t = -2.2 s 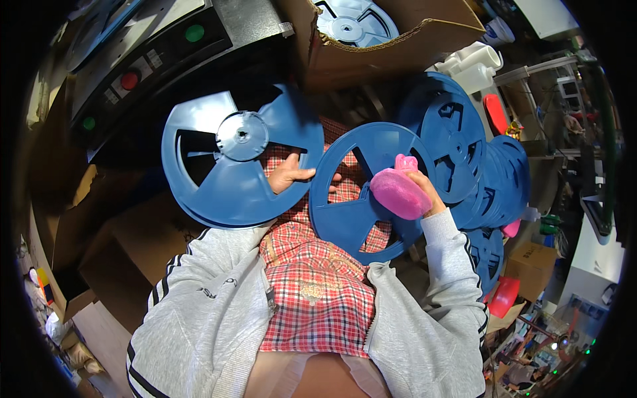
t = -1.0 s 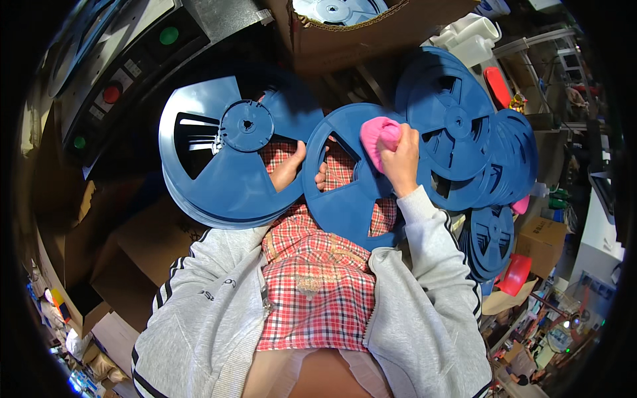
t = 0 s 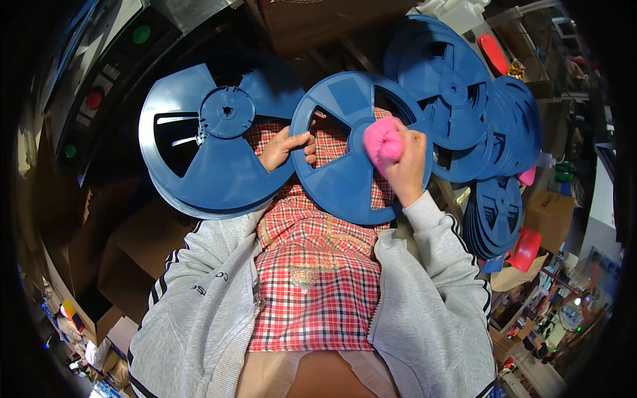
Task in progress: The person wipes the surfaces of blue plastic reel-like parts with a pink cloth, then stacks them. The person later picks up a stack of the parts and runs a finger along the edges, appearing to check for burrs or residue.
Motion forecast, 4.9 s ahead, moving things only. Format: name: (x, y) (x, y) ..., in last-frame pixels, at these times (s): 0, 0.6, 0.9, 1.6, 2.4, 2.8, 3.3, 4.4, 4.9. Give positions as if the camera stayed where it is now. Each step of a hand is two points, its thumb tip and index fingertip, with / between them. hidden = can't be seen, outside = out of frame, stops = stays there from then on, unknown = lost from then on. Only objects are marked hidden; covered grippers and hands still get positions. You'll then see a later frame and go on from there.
pink cloth pad: (383, 143) (380, 159) (344, 118) (422, 146) (376, 153) (448, 172) (368, 126) (334, 92) (310, 195)
stack of blue plastic reels: (226, 124) (223, 125) (222, 122) (227, 124) (226, 123) (227, 122) (199, 164) (217, 140) (220, 139)
blue plastic reel: (362, 144) (360, 147) (359, 151) (366, 150) (361, 148) (367, 147) (351, 203) (360, 155) (370, 148)
left hand: (306, 131)/(309, 131) (304, 140)/(313, 125) (304, 144)/(314, 128) (309, 149)/(316, 130) (309, 142)/(315, 128) (308, 143)/(315, 130) (298, 145)/(310, 129) (308, 151)/(319, 135) (297, 130)/(314, 141)
right hand: (374, 157)/(386, 134) (383, 169)/(387, 148) (352, 130)/(359, 100) (417, 142)/(433, 137) (372, 165)/(376, 147) (455, 162)/(440, 152) (455, 39)/(308, 4) (340, 92)/(344, 76) (320, 201)/(311, 175)

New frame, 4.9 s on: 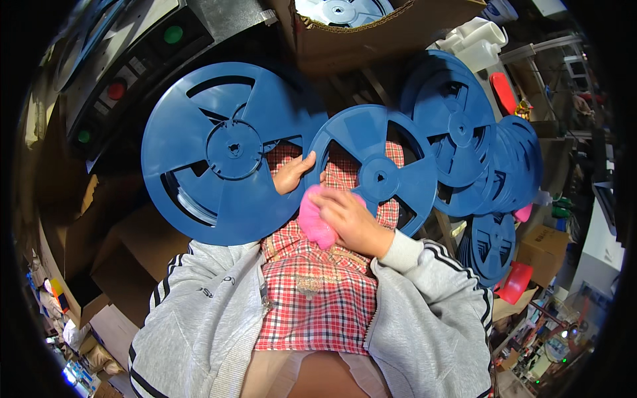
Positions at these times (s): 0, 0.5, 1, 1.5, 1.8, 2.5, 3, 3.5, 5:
pink cloth pad: (317, 217) (337, 224) (403, 221) (348, 112) (415, 148) (385, 166) (421, 160) (338, 219) (315, 188)
stack of blue plastic reels: (234, 150) (232, 147) (228, 151) (227, 148) (229, 151) (231, 148) (232, 148) (229, 145) (198, 153)
blue plastic reel: (376, 177) (376, 175) (374, 175) (368, 182) (372, 180) (369, 181) (373, 181) (372, 178) (364, 205)
left hand: (310, 152)/(324, 164) (321, 161)/(324, 155) (320, 166)/(327, 153) (317, 174)/(326, 156) (320, 174)/(328, 158) (319, 173)/(327, 159) (321, 173)/(327, 158) (317, 171)/(325, 158) (306, 174)/(320, 156)
right hand: (324, 223)/(320, 199) (342, 226)/(344, 202) (401, 225)/(410, 206) (356, 120)/(366, 104) (413, 149)/(427, 142) (381, 172)/(396, 153) (416, 165)/(430, 149) (346, 222)/(352, 211) (310, 184)/(284, 134)

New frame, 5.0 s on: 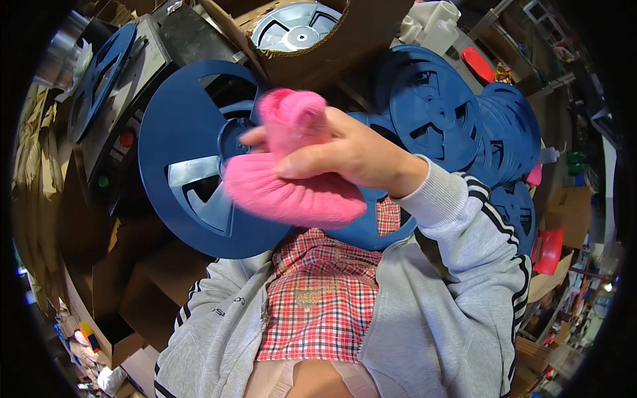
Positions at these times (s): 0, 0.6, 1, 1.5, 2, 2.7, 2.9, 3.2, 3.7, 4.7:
pink cloth pad: (292, 174) (345, 118) (317, 146) (339, 207) (372, 186) (400, 156) (399, 155) (322, 134) (427, 179) (443, 185)
stack of blue plastic reels: (207, 184) (232, 178) (230, 178) (234, 178) (232, 175) (227, 178) (228, 178) (229, 178) (231, 180) (237, 176)
blue plastic reel: (366, 204) (362, 184) (356, 184) (369, 177) (362, 180) (366, 180) (366, 181) (363, 183) (368, 182) (368, 180)
left hand: (305, 187)/(315, 168) (312, 197)/(324, 172) (307, 185)/(322, 172) (312, 176)/(324, 175) (314, 174)/(320, 167) (313, 189)/(322, 172) stops
right hand: (282, 167)/(261, 139) (344, 126)/(345, 111) (324, 151)/(319, 130) (353, 205)/(345, 186) (365, 205)/(366, 179) (396, 164)/(407, 143) (402, 156)/(409, 141) (332, 139)/(336, 115) (420, 175)/(434, 167) (444, 175)/(433, 170)

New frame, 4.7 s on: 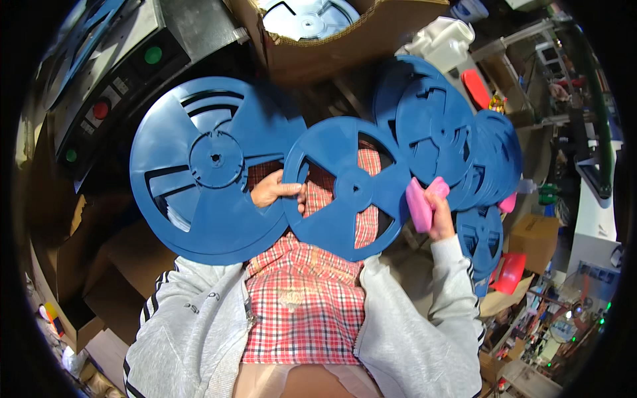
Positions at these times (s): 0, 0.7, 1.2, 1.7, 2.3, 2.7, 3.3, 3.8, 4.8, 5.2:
pink cloth pad: (423, 202) (270, 212) (328, 162) (314, 131) (310, 232) (324, 244) (326, 181) (366, 143) (366, 235) (373, 195)
stack of blue plastic reels: (216, 162) (199, 218) (222, 156) (216, 162) (214, 160) (212, 158) (208, 162) (205, 167) (202, 169) (201, 170)
blue plastic reel: (351, 187) (340, 216) (350, 190) (345, 189) (353, 187) (353, 186) (346, 191) (344, 189) (343, 186) (340, 180)
left hand: (297, 188)/(307, 173) (289, 181)/(301, 167) (296, 194)/(308, 171) (295, 191)/(307, 174) (292, 180)/(299, 179) (297, 176)/(300, 174) (291, 191)/(297, 182) (288, 194)/(294, 182) (283, 191)/(289, 177) (285, 189)/(290, 177)
right hand: (426, 193)/(415, 185) (260, 195)/(222, 159) (333, 157)/(340, 139) (317, 141)/(320, 117) (315, 234)/(312, 212) (333, 247)/(333, 226) (333, 185)/(342, 155) (366, 146)/(378, 135) (365, 236)/(376, 221) (378, 188)/(391, 172)

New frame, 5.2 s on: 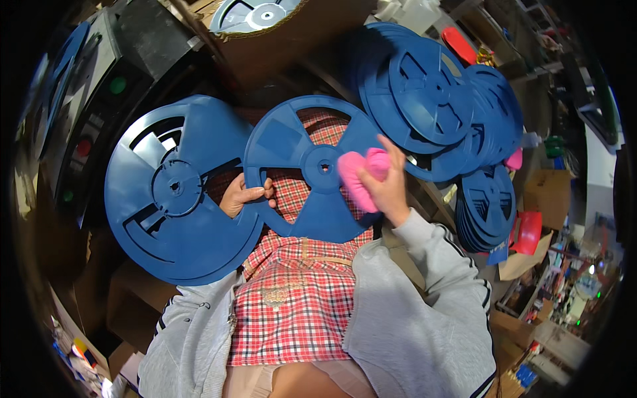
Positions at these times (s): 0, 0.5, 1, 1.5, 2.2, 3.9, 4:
pink cloth pad: (361, 177) (399, 187) (301, 235) (296, 209) (312, 174) (481, 158) (485, 122)
stack of blue plastic reels: (176, 188) (147, 241) (131, 244) (126, 282) (41, 262) hidden hidden
blue plastic reel: (320, 167) (303, 160) (207, 193) (126, 282) (36, 260) hidden hidden
left hand: (263, 189)/(267, 175) (236, 202)/(226, 176) (126, 243)/(119, 234) (99, 331)/(78, 317) (43, 295)/(39, 297) unknown
right hand: (365, 169)/(377, 148) (404, 177)/(386, 168) (311, 228)/(294, 231) (297, 201)/(258, 201) (321, 150)/(297, 147) (495, 153)/(488, 144) (495, 117)/(489, 111)

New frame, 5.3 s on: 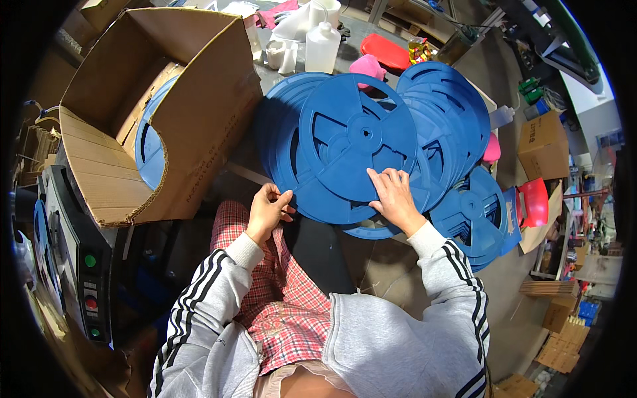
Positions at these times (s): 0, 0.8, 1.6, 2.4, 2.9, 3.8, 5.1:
stack of blue plastic reels: (346, 144) (340, 154) (340, 159) (323, 151) (314, 145) (319, 129) (316, 123)
left hand: (290, 191)/(282, 194) (283, 194)/(283, 197) (281, 192)/(281, 197) (282, 183)/(278, 185) (278, 181)/(280, 182) (284, 194)/(284, 172) (282, 206)/(285, 162)
right hand: (373, 203)/(371, 173) (324, 237)/(331, 222) (347, 234)/(351, 212) (415, 181)/(429, 190) (289, 212)/(307, 192) (324, 195)/(323, 179) (346, 195)/(340, 180)

